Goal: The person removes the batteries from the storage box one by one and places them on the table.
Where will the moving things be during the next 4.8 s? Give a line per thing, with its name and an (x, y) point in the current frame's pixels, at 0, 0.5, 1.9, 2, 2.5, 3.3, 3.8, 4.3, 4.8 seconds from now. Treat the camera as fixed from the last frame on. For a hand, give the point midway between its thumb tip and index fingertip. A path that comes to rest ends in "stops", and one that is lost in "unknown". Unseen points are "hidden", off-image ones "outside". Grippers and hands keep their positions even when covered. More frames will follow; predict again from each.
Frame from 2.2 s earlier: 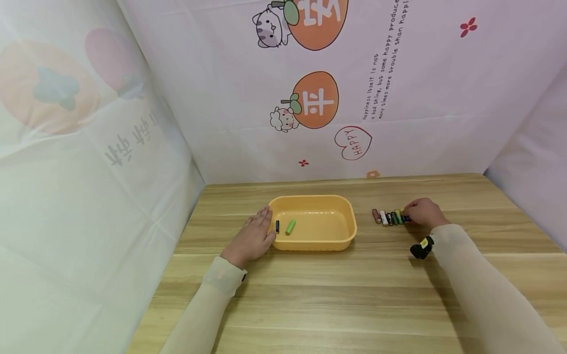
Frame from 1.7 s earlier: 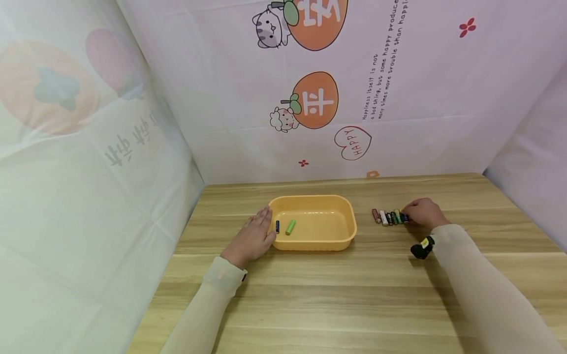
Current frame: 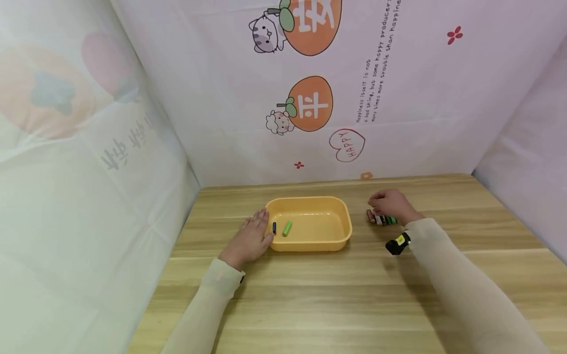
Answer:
right hand: (375, 200) (360, 199) (319, 208) (315, 208) (305, 214) (301, 221) (293, 224) (289, 227) (295, 228)

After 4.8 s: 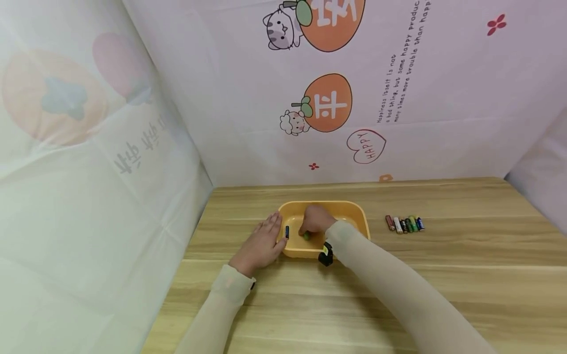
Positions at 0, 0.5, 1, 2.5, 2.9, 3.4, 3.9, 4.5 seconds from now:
light green battery: (306, 235) (309, 232) (311, 232) (320, 228) (323, 224) (330, 221) (339, 217) (348, 213)
right hand: (309, 233) (307, 227) (308, 227) (319, 221) (324, 219) (330, 215) (339, 211) (347, 207)

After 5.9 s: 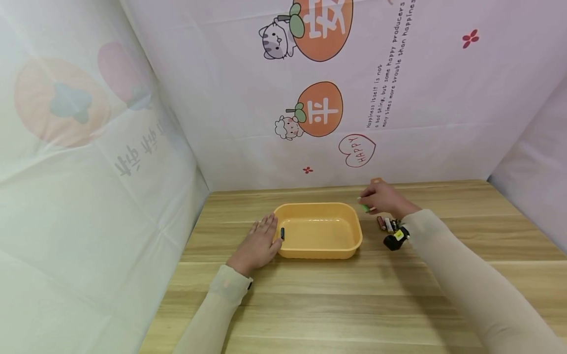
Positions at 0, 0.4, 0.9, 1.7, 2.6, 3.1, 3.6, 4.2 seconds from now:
light green battery: (366, 207) (376, 210) (387, 212) (406, 217) (414, 222) stops
right hand: (365, 200) (375, 202) (386, 204) (405, 208) (416, 214) stops

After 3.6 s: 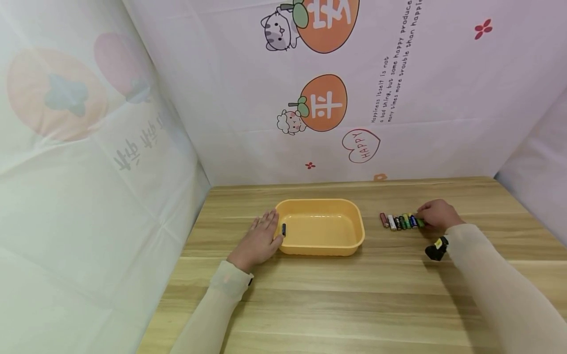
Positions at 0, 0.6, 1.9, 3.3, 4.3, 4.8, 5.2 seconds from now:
right hand: (423, 215) (422, 215) (425, 217) (413, 202) (388, 200) (373, 200) (360, 200)

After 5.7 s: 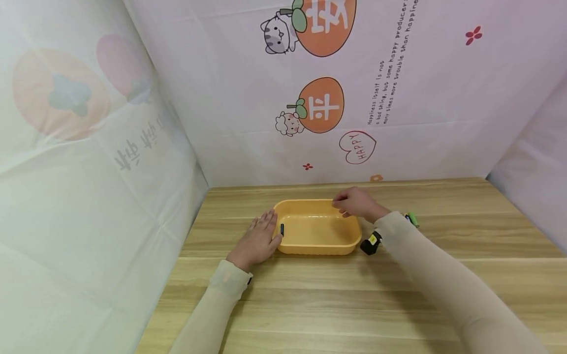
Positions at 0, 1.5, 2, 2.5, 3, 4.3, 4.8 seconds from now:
right hand: (339, 205) (309, 216) (300, 217) (294, 222) (290, 229) (290, 230) (291, 225)

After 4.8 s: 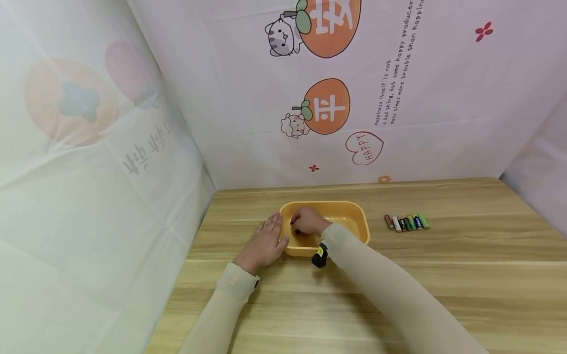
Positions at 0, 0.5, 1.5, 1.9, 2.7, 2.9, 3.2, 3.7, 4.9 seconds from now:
slim dark blue battery: (295, 226) (300, 226) (313, 223) (321, 222) (336, 217) (339, 217) (348, 216) (364, 213) (398, 217)
right hand: (297, 227) (302, 223) (315, 221) (323, 219) (338, 213) (341, 212) (350, 210) (365, 207) (401, 210)

